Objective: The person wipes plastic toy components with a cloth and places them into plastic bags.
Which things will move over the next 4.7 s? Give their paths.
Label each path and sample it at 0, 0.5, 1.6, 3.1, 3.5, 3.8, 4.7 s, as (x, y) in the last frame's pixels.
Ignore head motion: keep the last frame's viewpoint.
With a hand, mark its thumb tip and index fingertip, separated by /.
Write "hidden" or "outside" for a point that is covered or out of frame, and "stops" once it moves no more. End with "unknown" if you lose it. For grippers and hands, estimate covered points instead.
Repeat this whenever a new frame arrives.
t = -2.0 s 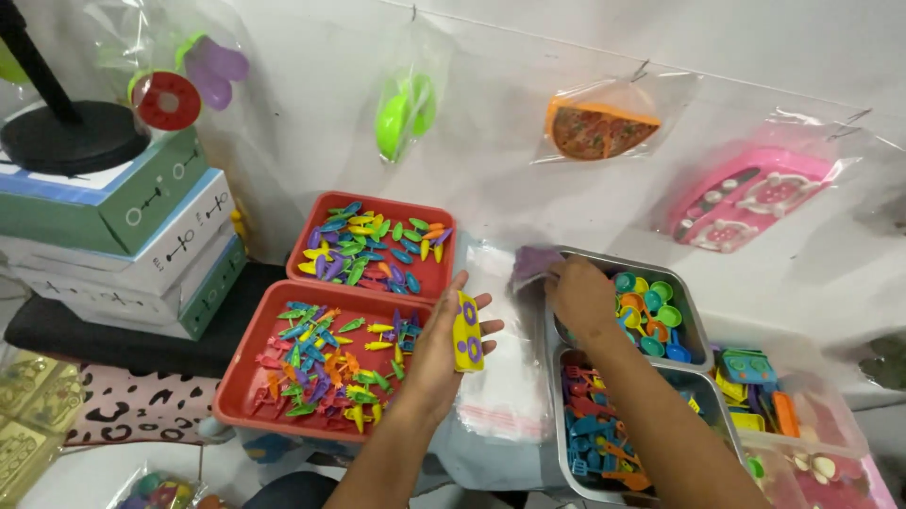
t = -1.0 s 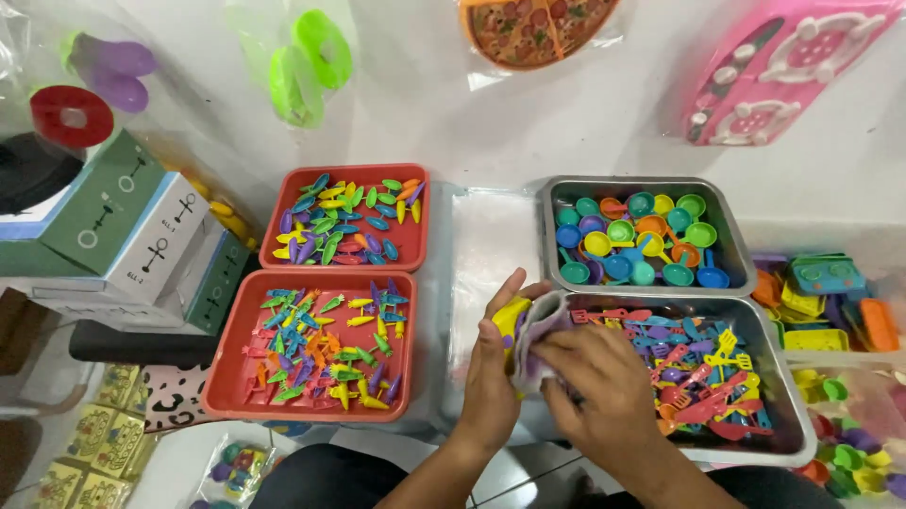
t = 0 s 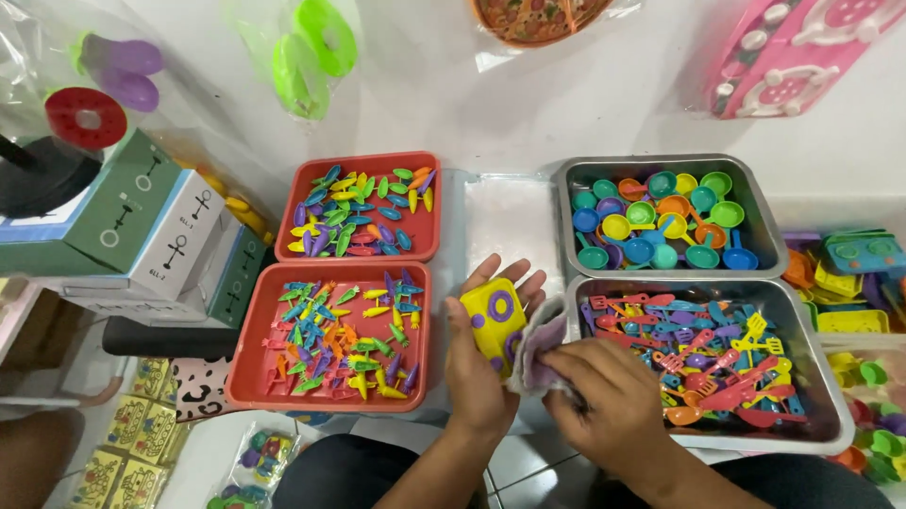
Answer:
yellow toy stove with purple burners: (497, 327) (536, 339) hidden (501, 326) (498, 326) (516, 326) (535, 348)
purple and white cloth: (539, 346) (558, 347) (563, 349) (528, 370) (520, 367) (539, 355) (559, 326)
left hand: (445, 303)/(496, 257) (506, 329)/(552, 283) (532, 341)/(577, 294) (456, 292)/(491, 273) (445, 300)/(492, 277) (464, 334)/(529, 286) (509, 302)/(553, 284)
right hand: (551, 390)/(548, 357) (558, 379)/(556, 354) (556, 385)/(559, 375) (542, 396)/(523, 372) (532, 405)/(528, 395) (542, 386)/(545, 375) (570, 355)/(566, 331)

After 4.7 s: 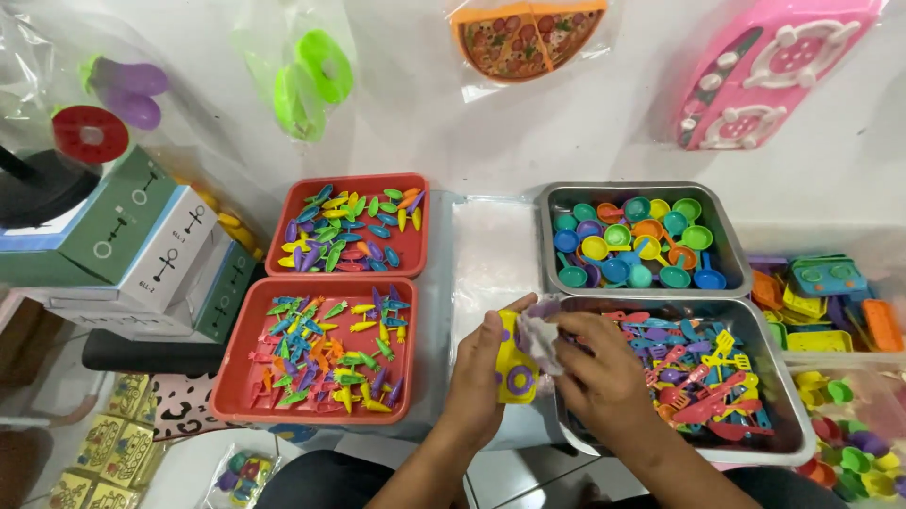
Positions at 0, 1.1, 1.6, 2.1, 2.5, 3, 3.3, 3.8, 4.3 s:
yellow toy stove with purple burners: (517, 359) hidden (506, 335) (481, 329) (497, 347) (515, 392) (500, 358) (494, 333) (485, 327)
purple and white cloth: (539, 338) (521, 349) (504, 356) (501, 378) (513, 377) (528, 364) (525, 354) (510, 361) (503, 378)
left hand: (491, 315)/(534, 299) (476, 330)/(531, 332) (439, 311)/(517, 283) (431, 295)/(482, 271) (461, 304)/(523, 293) (503, 336)/(519, 362) (478, 311)/(513, 353) (458, 302)/(512, 285) (437, 303)/(492, 275)
right hand: (551, 366)/(545, 343) (537, 385)/(514, 347) (520, 390)/(498, 360) (511, 416)/(487, 390) (528, 409)/(515, 367) (545, 399)/(522, 351) (542, 391)/(524, 344) (530, 395)/(504, 354) (517, 418)/(491, 384)

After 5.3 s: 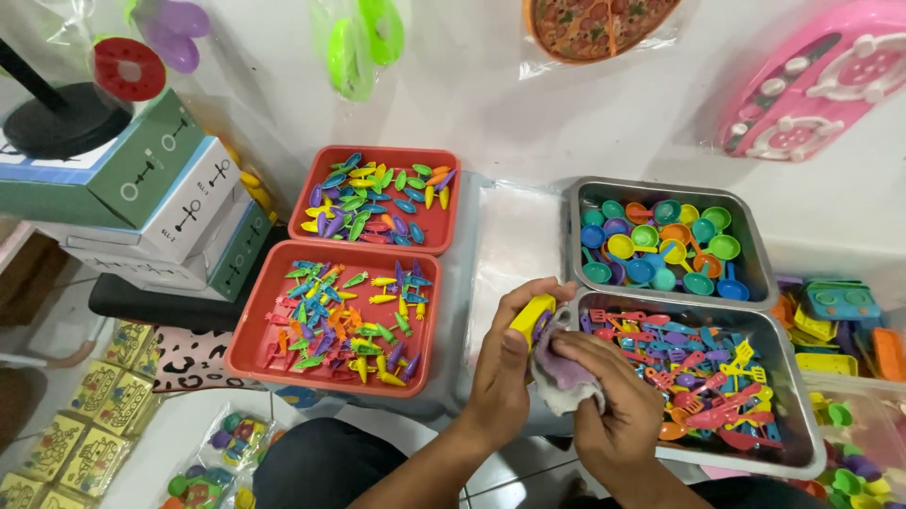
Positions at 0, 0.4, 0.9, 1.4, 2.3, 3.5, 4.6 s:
yellow toy stove with purple burners: (532, 328) (545, 330) (531, 336) (520, 341) (491, 306) hidden (536, 341)
purple and white cloth: (565, 368) (580, 356) (556, 356) (553, 350) (509, 361) (545, 370) (562, 350)
left hand: (509, 335)/(554, 284) (529, 335)/(567, 291) (531, 347)/(585, 307) (498, 290)/(554, 284) (428, 276)/(495, 254) (514, 313)/(564, 296) (501, 305)/(564, 283)
right hand: (585, 405)/(559, 347) (600, 386)/(581, 331) (560, 399)/(538, 350) (580, 395)/(548, 330) (525, 422)/(494, 371) (553, 381)/(533, 332) (562, 362)/(556, 317)

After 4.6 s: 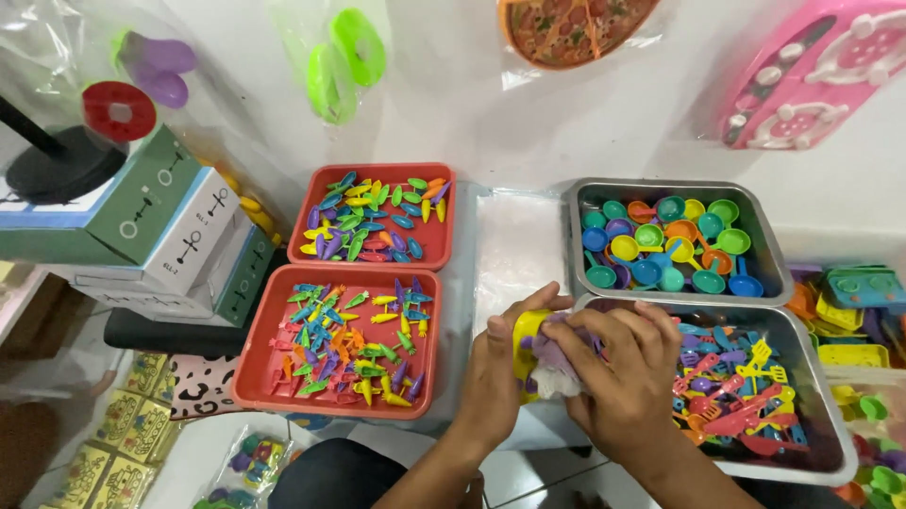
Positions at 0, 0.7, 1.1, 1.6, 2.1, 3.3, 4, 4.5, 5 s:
yellow toy stove with purple burners: (529, 351) (504, 323) (508, 326) (494, 323) (485, 329) (528, 350) (510, 304) (512, 305) (494, 317)
purple and white cloth: (558, 358) (520, 370) (538, 357) (521, 373) (529, 369) (674, 287) (537, 351) (530, 361) (530, 359)
left hand: (490, 318)/(557, 289) (469, 307)/(514, 275) (477, 308)/(525, 281) (457, 306)/(506, 278) (431, 305)/(492, 268) (489, 292)/(549, 302) (490, 306)/(535, 280) (471, 315)/(519, 272) (466, 311)/(529, 282)
right hand: (560, 369)/(550, 325) (519, 406)/(503, 359) (553, 369)/(531, 333) (514, 410)/(508, 393) (547, 390)/(535, 366) (699, 276)/(720, 270) (525, 382)/(514, 334) (527, 394)/(516, 361) (527, 395)/(519, 334)

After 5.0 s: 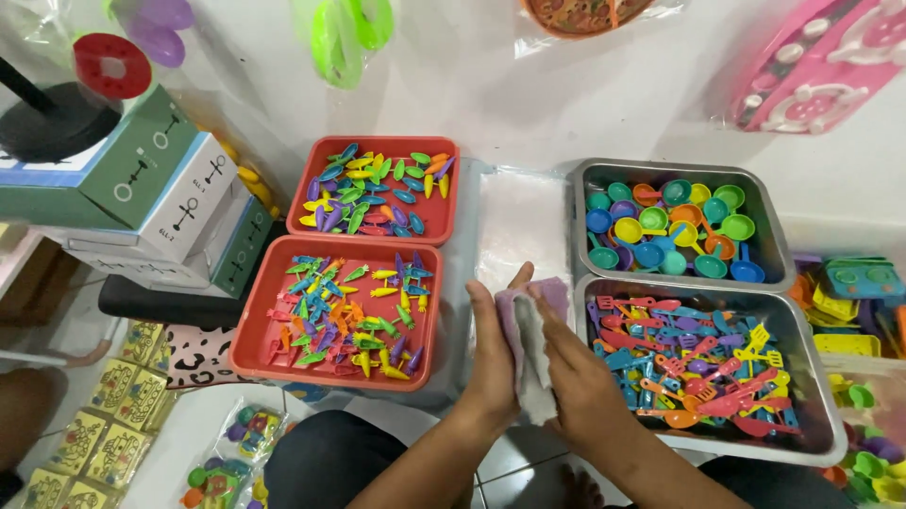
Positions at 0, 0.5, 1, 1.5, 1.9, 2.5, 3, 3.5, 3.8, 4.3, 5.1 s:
yellow toy stove with purple burners: (498, 299) (479, 310) (495, 311) (507, 319) (537, 311) (529, 299) (527, 282) (536, 306) (536, 310) (539, 311) (559, 314)
purple and white cloth: (532, 344) (516, 357) (508, 358) (525, 385) (596, 354) (661, 288) (553, 324) (579, 312) (610, 321) (577, 330) (571, 329)
left hand: (470, 292)/(534, 266) (428, 254)/(491, 236) (477, 269)/(525, 303) (464, 272)/(499, 266) (495, 285)/(513, 292) (496, 275)/(534, 265) (509, 285)/(538, 250) (520, 301)/(549, 257) (521, 301)/(544, 263) (519, 298)/(549, 264) (531, 305)/(572, 301)
right hand: (527, 380)/(523, 317) (524, 388)/(500, 360) (548, 402)/(511, 338) (522, 408)/(512, 386) (583, 346)/(594, 315) (671, 245)/(684, 272) (522, 366)/(532, 317) (576, 328)/(599, 244) (621, 336)/(621, 299) (573, 349)/(566, 307) (574, 330)/(567, 304)

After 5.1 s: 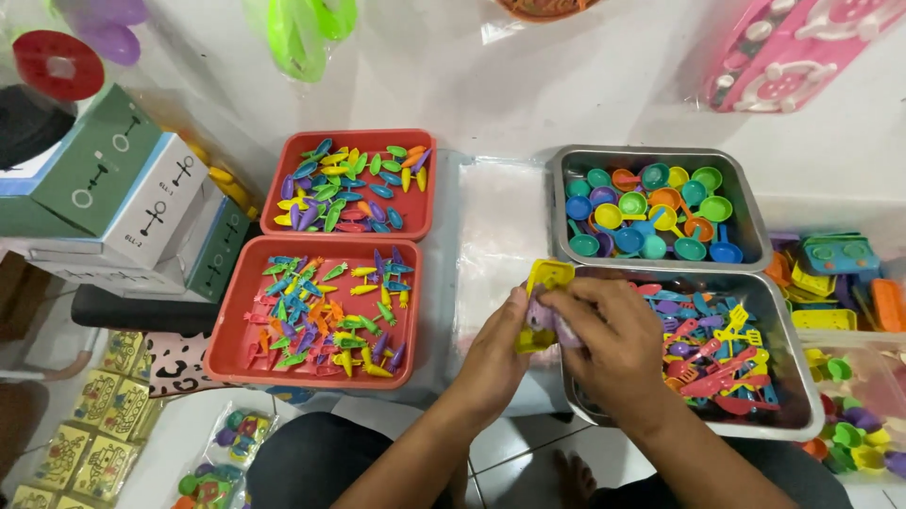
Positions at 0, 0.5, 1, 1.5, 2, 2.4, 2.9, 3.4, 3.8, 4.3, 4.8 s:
yellow toy stove with purple burners: (542, 304) (544, 310) (534, 303) (545, 313) (536, 304) (530, 307) (559, 300) (515, 301) (547, 304) (526, 290) (535, 300)
purple and white cloth: (553, 320) (556, 315) (558, 303) (562, 310) (571, 309) (570, 305) (563, 348) (565, 302) (578, 315) (545, 311) (554, 311)
left hand: (513, 296)/(555, 291) (520, 299)/(557, 297) (504, 283)/(548, 298) (535, 296)/(557, 278) (527, 300)/(552, 268) (496, 295)/(516, 300) (548, 326)/(561, 268) (486, 293)/(492, 288) (535, 312)/(559, 274) (498, 285)/(542, 260) (506, 293)/(548, 271)
right hand: (557, 319)/(548, 295) (560, 313)/(550, 287) (571, 295)/(553, 281) (568, 294)/(552, 283) (574, 314)/(557, 275) (575, 320)/(567, 283) (566, 315)/(552, 312) (581, 312)/(564, 289) (582, 321)/(568, 284) (549, 310)/(542, 296) (555, 307)/(552, 292)

